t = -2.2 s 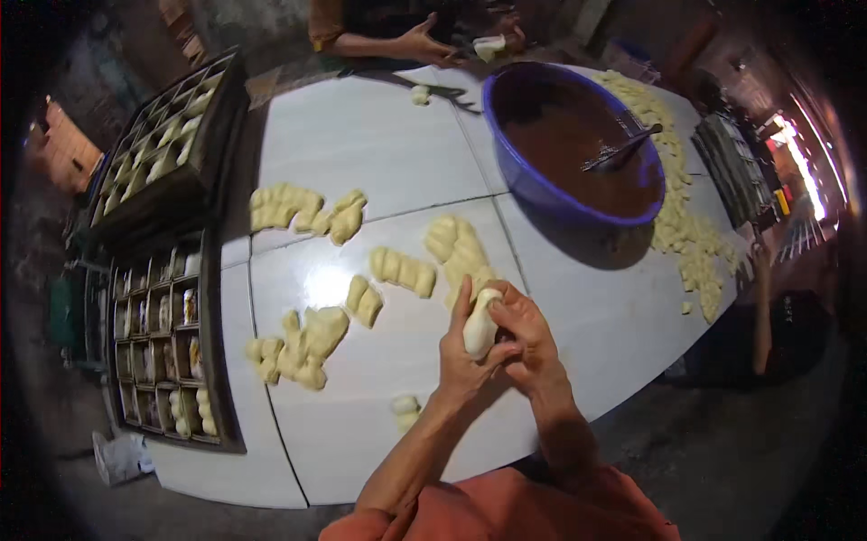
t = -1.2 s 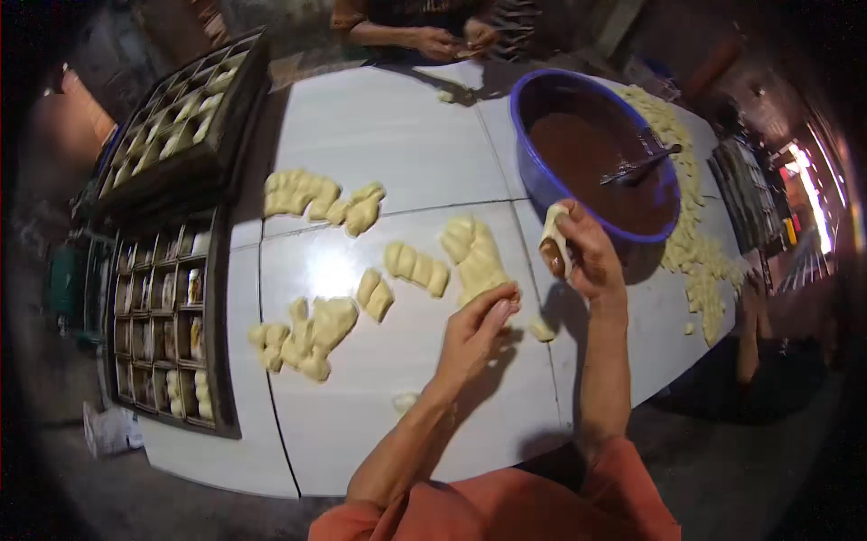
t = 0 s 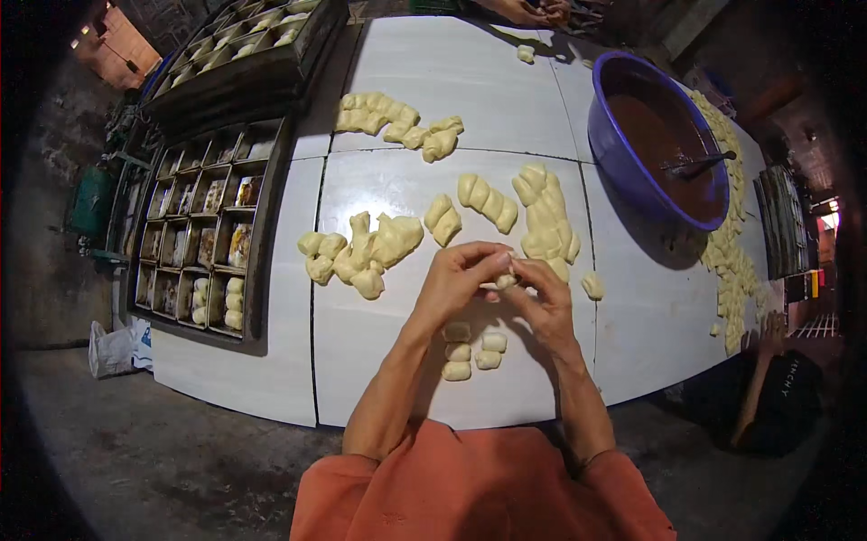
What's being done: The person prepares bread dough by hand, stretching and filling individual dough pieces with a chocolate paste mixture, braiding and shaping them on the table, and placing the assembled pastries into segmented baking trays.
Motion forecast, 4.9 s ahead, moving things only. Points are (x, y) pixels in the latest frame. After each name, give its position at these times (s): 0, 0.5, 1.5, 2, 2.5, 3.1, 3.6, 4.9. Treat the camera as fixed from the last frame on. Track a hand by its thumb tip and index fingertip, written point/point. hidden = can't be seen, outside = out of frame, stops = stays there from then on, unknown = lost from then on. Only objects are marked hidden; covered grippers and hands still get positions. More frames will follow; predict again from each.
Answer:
pale dough piece: (505, 276) (509, 288) (488, 336) (479, 349) (216, 272) (147, 274) hidden (151, 279)
row of three dough rolls: (457, 352) (457, 352) (461, 358) (452, 352) (169, 300) hidden hidden (174, 296)
pair of dough rolls: (490, 350) (490, 350) (486, 353) (487, 358) (223, 284) (140, 283) hidden (150, 295)
left hand: (509, 262)/(509, 254) (509, 293)/(512, 283) (462, 366)/(465, 320) (447, 364)/(451, 339) (176, 316)/(172, 281) (188, 314)/(188, 317) (179, 311)/(178, 310) (136, 302)/(133, 292)
right hand: (509, 288)/(507, 263) (510, 276)/(522, 274) (492, 362)/(492, 320) (481, 366)/(482, 336) (227, 292)/(227, 260) (143, 284)/(149, 265) (153, 273)/(155, 269) (524, 332)/(522, 330)

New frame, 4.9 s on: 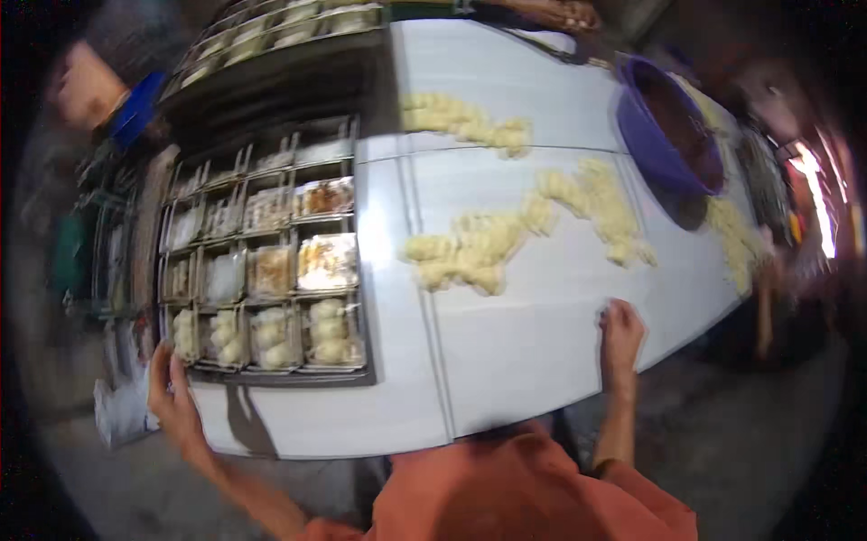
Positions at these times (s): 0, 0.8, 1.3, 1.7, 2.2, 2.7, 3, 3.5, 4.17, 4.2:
pale dough piece: hidden (622, 261) (635, 295) (642, 277) (670, 238) (657, 162) (686, 153) (613, 240) (573, 280) (576, 279)
left hand: (174, 354)/(165, 341) (609, 275)/(613, 257) (628, 297)/(619, 292) (632, 284)/(619, 256) (668, 271)/(645, 236) (620, 267)/(611, 258) (637, 249)/(628, 246) (588, 242)/(590, 243) (566, 263)/(563, 262) (570, 267)/(565, 264)
right hand: (611, 303)/(605, 302) (620, 284)/(622, 274) (640, 298)/(631, 279) (631, 283)/(632, 275) (688, 221)/(680, 214) (653, 162)/(652, 165) (680, 140)/(676, 144) (626, 242)/(613, 225) (576, 292)/(570, 278) (576, 291)/(573, 275)

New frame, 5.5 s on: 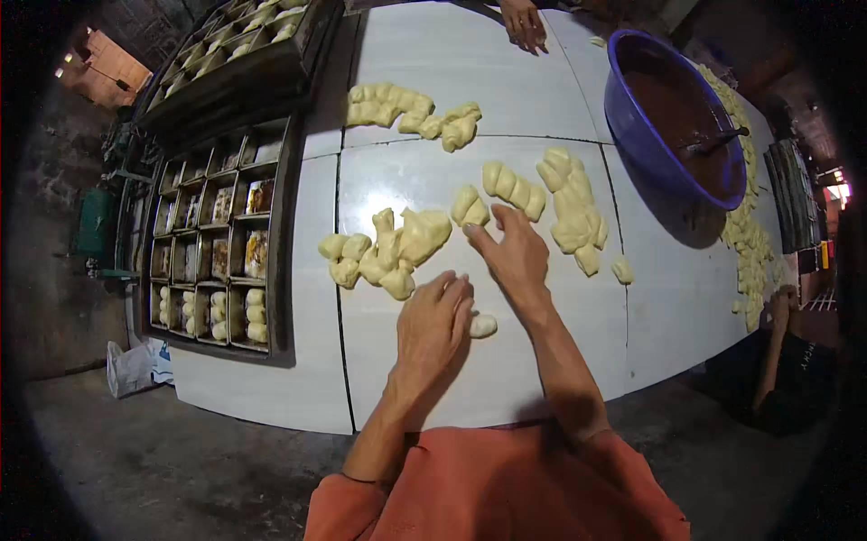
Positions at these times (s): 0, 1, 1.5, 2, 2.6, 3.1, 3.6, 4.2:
pale dough piece: (475, 215) (560, 265) (617, 242) (659, 151) (643, 159) (520, 234) (489, 261) (475, 249)
left hand: (468, 302)/(464, 277) (547, 273)/(542, 267) (633, 263)/(613, 211) (573, 252)/(565, 232) (605, 211)/(607, 207) (499, 236)/(502, 227) (485, 229)/(488, 225) (476, 250)/(480, 236)
right hand: (478, 229)/(496, 218) (553, 272)/(557, 249) (637, 222)/(627, 211) (653, 146)/(654, 146) (645, 132)/(640, 136) (516, 257)/(524, 211) (499, 252)/(491, 245) (486, 266)/(486, 240)

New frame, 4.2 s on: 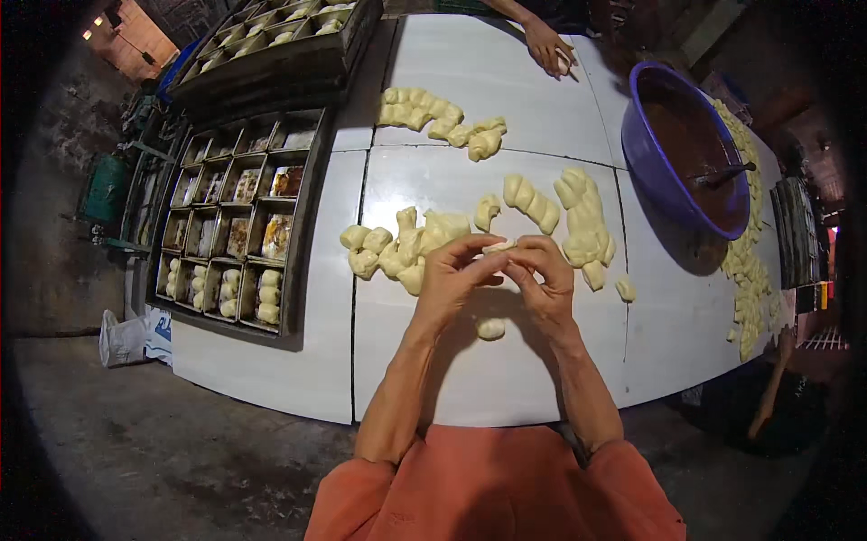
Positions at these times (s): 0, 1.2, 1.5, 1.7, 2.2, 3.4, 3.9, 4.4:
pale dough piece: (499, 250) (499, 302) stops
pale dough piece: (486, 211) (486, 211) (499, 218) (513, 254) (557, 266) (678, 169) (684, 164) (571, 226)
left hand: (498, 253)/(501, 241) (501, 324)/(489, 295) (494, 276)/(472, 251) (505, 260)/(500, 247) (577, 281)/(554, 226) (572, 274)/(567, 259) (558, 269)/(554, 257) (559, 228)/(572, 228)
right hand: (505, 269)/(508, 244) (494, 226)/(487, 209) (498, 224)/(496, 217) (514, 254)/(508, 241) (568, 257)/(563, 243) (680, 155)/(676, 158) (677, 153)/(673, 157) (591, 205)/(580, 186)

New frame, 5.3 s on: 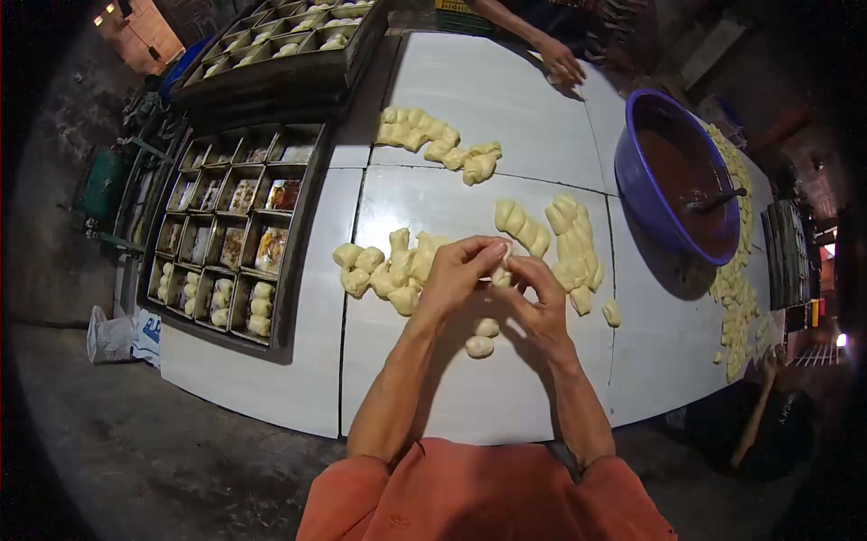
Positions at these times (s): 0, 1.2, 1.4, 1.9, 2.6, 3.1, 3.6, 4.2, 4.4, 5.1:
pale dough piece: (480, 346) (480, 346) (481, 360) stops
pale dough piece: (486, 327) (483, 329) (480, 345) stops
pale dough piece: (501, 270) (480, 311) (479, 329) (483, 329) stops
pale dough piece: (539, 242) (539, 242) (539, 242) (539, 240) (620, 332) (559, 306) (594, 303) (673, 207) (659, 215) (587, 281)
left hand: (504, 247)/(506, 247) (481, 351)/(464, 323) (482, 359)/(471, 335) (517, 266)/(524, 237) (508, 264)/(519, 231) (554, 309)/(555, 303) (608, 318)/(594, 268) (581, 295)/(576, 275) (577, 303)/(571, 285) (572, 282)/(581, 282)
right hand: (499, 288)/(504, 264) (492, 313)/(491, 307) (488, 335)/(484, 330) (535, 246)/(546, 235) (625, 335)/(620, 320) (564, 310)/(563, 286) (601, 300)/(602, 280) (669, 202)/(671, 205) (652, 217)/(653, 220) (604, 269)/(598, 256)

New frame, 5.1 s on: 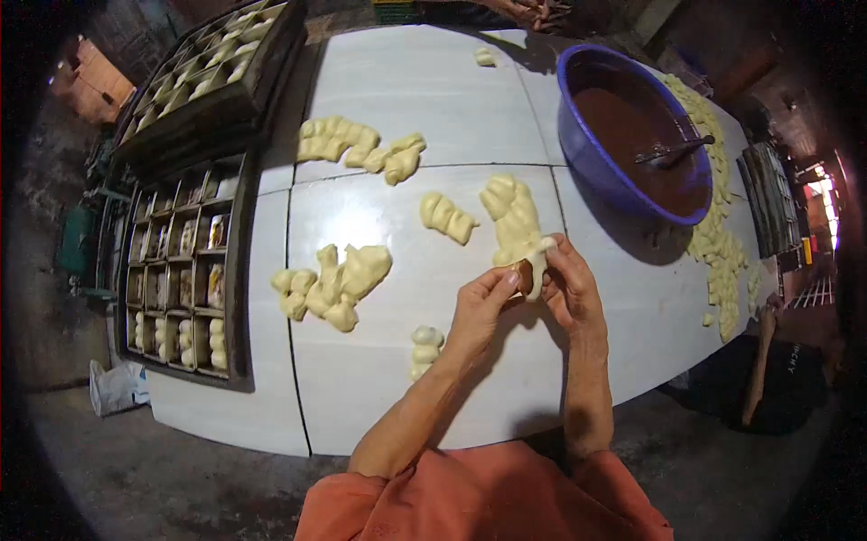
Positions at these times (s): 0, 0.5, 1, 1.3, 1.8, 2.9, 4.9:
pale dough piece: (531, 269) (490, 283) (488, 296) (489, 310) (469, 367) (472, 364) hidden
pale dough piece: (461, 227) (461, 227) (461, 227) (461, 227) (461, 227) (522, 281) (629, 168)
left hand: (514, 272)/(528, 269) (487, 283)/(484, 270) (483, 293)/(489, 282) (483, 312)/(490, 295) (452, 339)/(450, 326) (443, 236)/(446, 208) (544, 277)/(542, 266)
right hand: (552, 252)/(544, 238) (494, 292)/(496, 277) (485, 309)/(494, 282) (489, 301)/(500, 292) (482, 366)/(480, 355) (517, 287)/(515, 274) (626, 151)/(623, 152)

